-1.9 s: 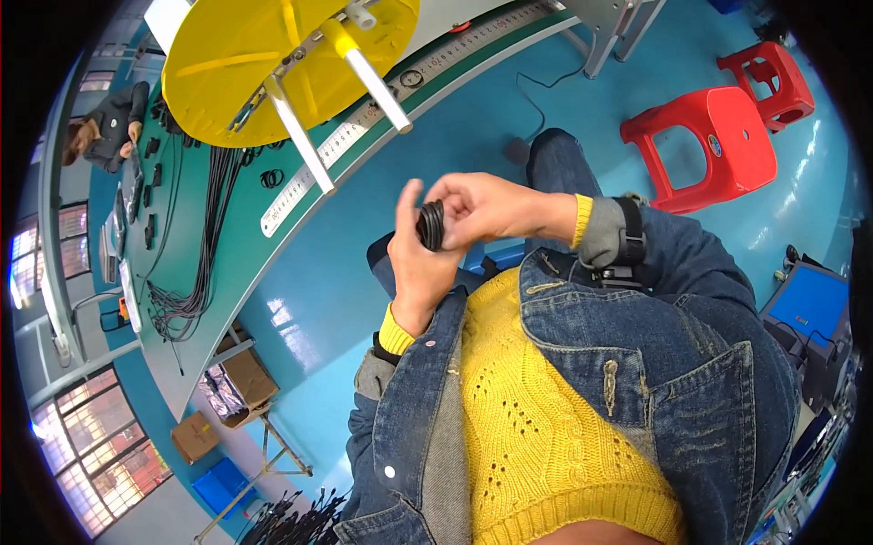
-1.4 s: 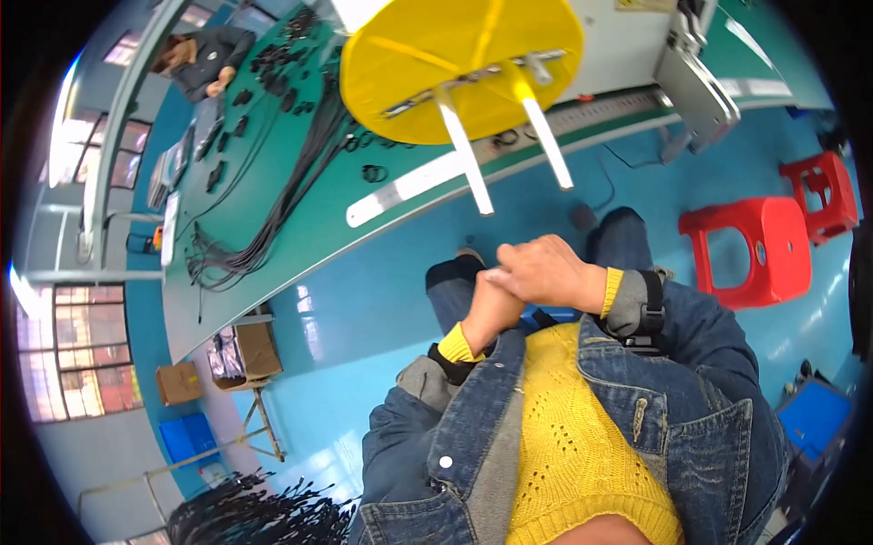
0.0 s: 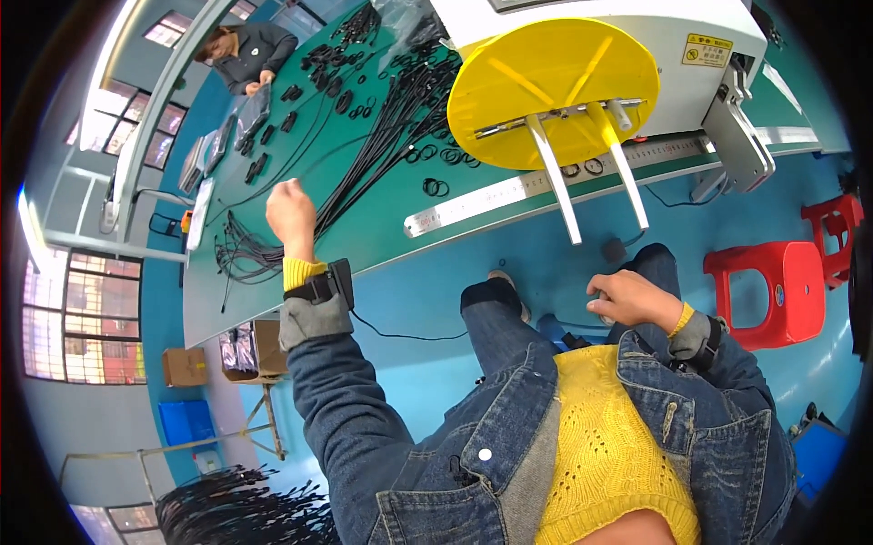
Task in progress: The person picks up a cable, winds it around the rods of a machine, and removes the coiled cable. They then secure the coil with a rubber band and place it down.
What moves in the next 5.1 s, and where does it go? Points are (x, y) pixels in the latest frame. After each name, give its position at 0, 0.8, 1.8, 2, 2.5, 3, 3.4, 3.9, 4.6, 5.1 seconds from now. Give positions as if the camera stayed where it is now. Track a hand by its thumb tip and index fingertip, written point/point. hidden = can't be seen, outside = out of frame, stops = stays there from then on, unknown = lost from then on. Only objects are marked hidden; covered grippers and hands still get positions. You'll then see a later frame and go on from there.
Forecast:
black cable: (308, 225) (459, 330) (543, 120) (541, 121) (549, 151) (565, 171) (605, 169) (586, 170) (584, 182) (598, 224)
left hand: (282, 180)/(278, 180) (418, 341)/(416, 333) (517, 140)/(513, 133) (510, 149)/(506, 141) (525, 183)/(517, 156) (533, 210)/(527, 176) (578, 191)/(579, 141) (576, 194)/(552, 127) (594, 199)/(567, 177) (606, 246)/(582, 226)
right hand: (594, 307)/(597, 295) (620, 297)/(631, 248) (617, 151)/(625, 151) (642, 218)/(646, 221) (635, 256)/(638, 258) (632, 260)/(635, 261) (604, 216)/(616, 199) (583, 202)/(615, 108) (574, 194)/(600, 176) (590, 230)/(616, 213)

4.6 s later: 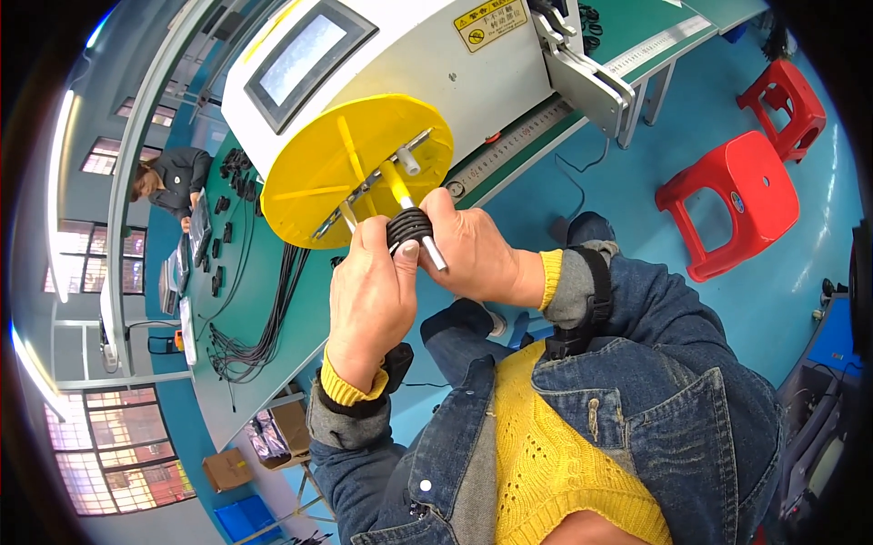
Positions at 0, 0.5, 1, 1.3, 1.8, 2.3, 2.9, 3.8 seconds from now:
black cable: (409, 228) (429, 261) (464, 314) (487, 357) (487, 326) (482, 323) (480, 322) (449, 295)
left hand: (413, 244)/(388, 234) (434, 283)/(408, 274) (469, 311)/(476, 297) (517, 341)/(509, 346) (502, 326)/(507, 337) (503, 337)/(500, 340) (506, 329)/(508, 331) (465, 300)/(475, 293)
right hand: (411, 239)/(428, 211) (434, 266)/(449, 241) (463, 306)/(468, 290) (497, 316)/(490, 302) (491, 314)/(487, 313) (494, 316)/(489, 308) (485, 311)/(483, 300) (463, 194)/(463, 184)

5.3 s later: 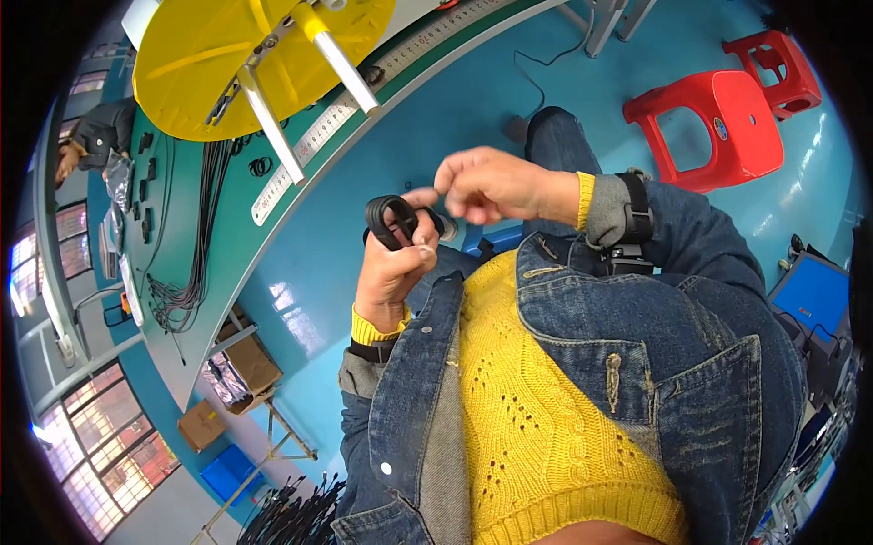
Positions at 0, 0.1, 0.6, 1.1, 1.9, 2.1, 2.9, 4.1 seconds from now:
black cable: (391, 222) (398, 219) (428, 226) (128, 228) (152, 221) stops
black cable: hidden hidden hidden hidden (181, 203) (177, 211) (324, 347) (282, 118)
left hand: (431, 241)/(427, 208) (437, 244)/(435, 208) (457, 249)/(455, 244) (126, 241)/(135, 231) (182, 206)/(179, 205) (175, 219)/(173, 219) (330, 332)/(318, 326) (273, 154)/(262, 131)
right hand: (439, 192)/(443, 196) (414, 187)/(424, 180) (417, 238)/(434, 218) (483, 219)/(494, 211) (485, 212)/(494, 206) (485, 213)/(494, 207) (369, 367)/(303, 330) (396, 71)/(377, 49)

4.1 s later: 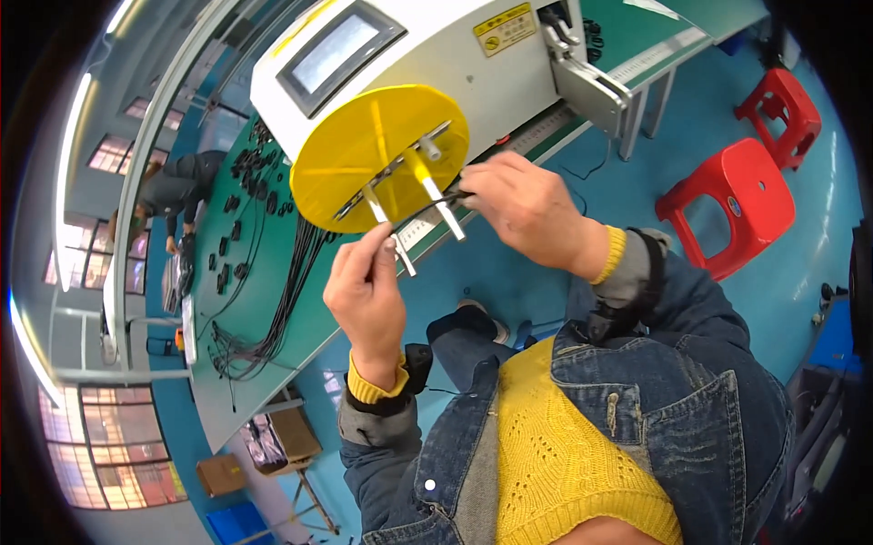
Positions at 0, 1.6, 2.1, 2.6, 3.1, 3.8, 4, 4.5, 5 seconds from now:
black cable: (406, 222) (391, 187) (391, 190) (410, 207) (424, 202) (424, 208) (444, 202) (449, 210) (498, 295)
left hand: (398, 245)/(393, 228) (374, 226)/(368, 217) (373, 232)/(363, 218) (386, 247)/(371, 226) (407, 229)/(378, 200) (406, 220)/(395, 198) (439, 220)/(425, 212) (447, 230)/(428, 234) (494, 321)/(488, 311)

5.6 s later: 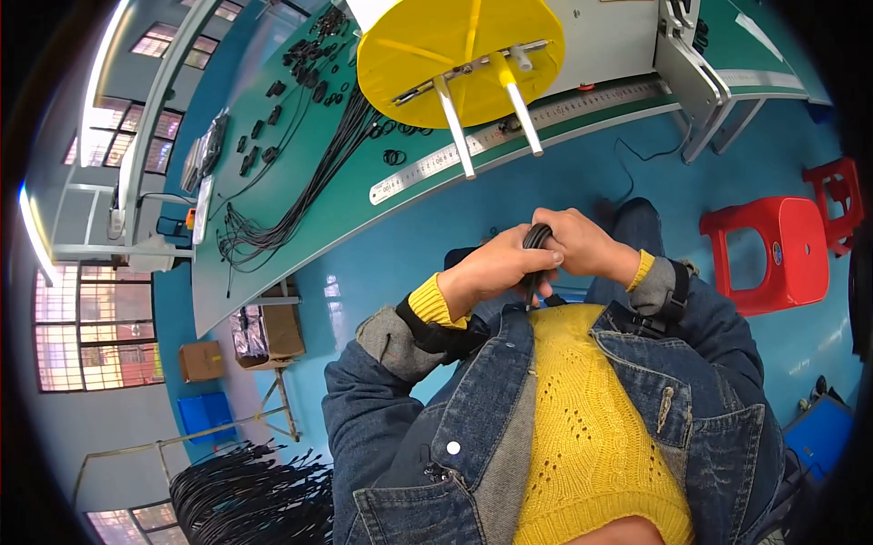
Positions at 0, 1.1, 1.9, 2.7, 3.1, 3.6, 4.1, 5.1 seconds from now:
black cable: (536, 249) (531, 244) (532, 256) (462, 163) (491, 146) (515, 161) (495, 146) (460, 180)
black rubber band: (511, 124) (511, 124) (511, 124) (507, 123) (532, 145) (530, 150) (553, 126) (556, 163)
left hand: (561, 255)/(557, 255) (549, 252)/(551, 265) (547, 276)/(552, 282) (493, 169)/(493, 169) (521, 141)/(514, 137) (536, 152)/(525, 145) (515, 137)/(503, 132) (501, 168)/(489, 161)
right hand: (539, 245)/(540, 233) (535, 237)/(533, 233) (541, 254)/(550, 247) (515, 130)/(517, 124) (543, 154)/(541, 149) (534, 143)/(533, 148) (553, 125)/(547, 130) (557, 158)/(552, 168)

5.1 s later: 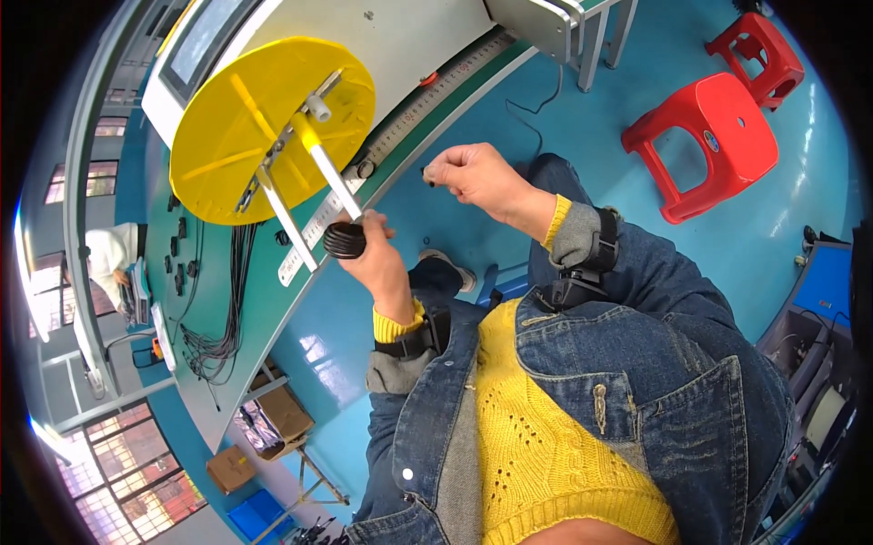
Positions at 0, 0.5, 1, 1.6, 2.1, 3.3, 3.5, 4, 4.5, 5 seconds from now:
black cable: (344, 240) (381, 244) (438, 248) (430, 255) (384, 282) (417, 267) (424, 269) (435, 277) (413, 295) (158, 247)
black rubber band: (428, 177) (419, 253) hidden hidden hidden hidden hidden hidden hidden hidden
left hand: (377, 208)/(364, 206) (409, 246)/(401, 236) (463, 268)/(454, 263) (457, 262)/(448, 264) (350, 295)/(387, 282) (407, 285)/(404, 270) (406, 283)/(409, 265) (452, 298)/(451, 286) (420, 309)/(418, 303) (232, 233)/(231, 236)
right hand: (427, 172)/(427, 184) (430, 252)/(421, 264) (447, 270)/(416, 240) (406, 279)/(419, 241) (439, 220)/(462, 235) (414, 254)/(418, 243) (419, 255)/(421, 243) (429, 286)/(422, 267) (412, 283)/(435, 276) (457, 256)/(472, 251)

